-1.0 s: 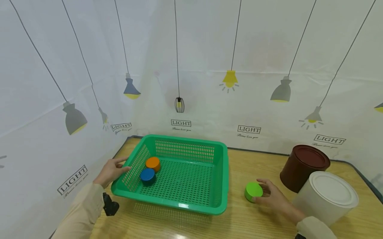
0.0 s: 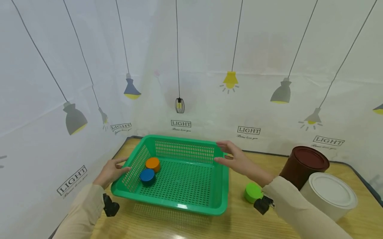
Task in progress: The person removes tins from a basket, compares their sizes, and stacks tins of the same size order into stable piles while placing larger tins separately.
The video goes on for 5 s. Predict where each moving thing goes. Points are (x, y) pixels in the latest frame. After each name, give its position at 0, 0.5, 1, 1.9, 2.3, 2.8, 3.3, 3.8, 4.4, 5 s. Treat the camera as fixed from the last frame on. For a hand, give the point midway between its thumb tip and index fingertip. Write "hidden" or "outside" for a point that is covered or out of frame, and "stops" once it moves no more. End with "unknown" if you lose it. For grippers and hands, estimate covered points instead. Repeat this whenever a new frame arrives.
small round blue tin: (148, 177) (148, 177) (148, 177) (147, 176) (146, 179) (144, 184) (143, 187) (143, 190) (147, 190) (149, 190)
right hand: (215, 149) (183, 138) (161, 151) (150, 168) (149, 171) (149, 176) (150, 181) (149, 184) (152, 185) (154, 184)

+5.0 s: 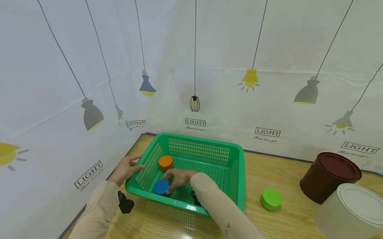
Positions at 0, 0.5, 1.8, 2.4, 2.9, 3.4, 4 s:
small round blue tin: (162, 189) (163, 186) (177, 168) (219, 164) (263, 169) (274, 189) (276, 195)
right hand: (167, 183) (165, 181) (177, 165) (217, 159) (259, 164) (269, 180) (271, 186)

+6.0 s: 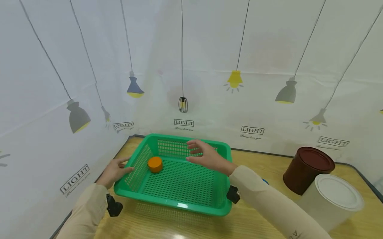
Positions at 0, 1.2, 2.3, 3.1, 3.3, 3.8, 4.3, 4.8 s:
small round orange tin: (155, 164) (155, 164) (151, 174) (151, 179) (152, 179) (153, 181) (156, 181) (158, 175)
right hand: (187, 149) (161, 159) (156, 169) (155, 174) (156, 174) (153, 175) (156, 178) (158, 172)

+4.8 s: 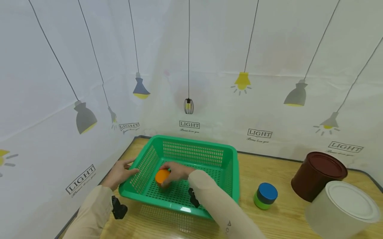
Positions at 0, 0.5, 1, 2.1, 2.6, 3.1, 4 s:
small round orange tin: (163, 177) (170, 169) (202, 169) (271, 181) (272, 186) stops
right hand: (163, 174) (169, 167) (199, 165) (266, 173) (266, 178) (266, 178) (277, 169)

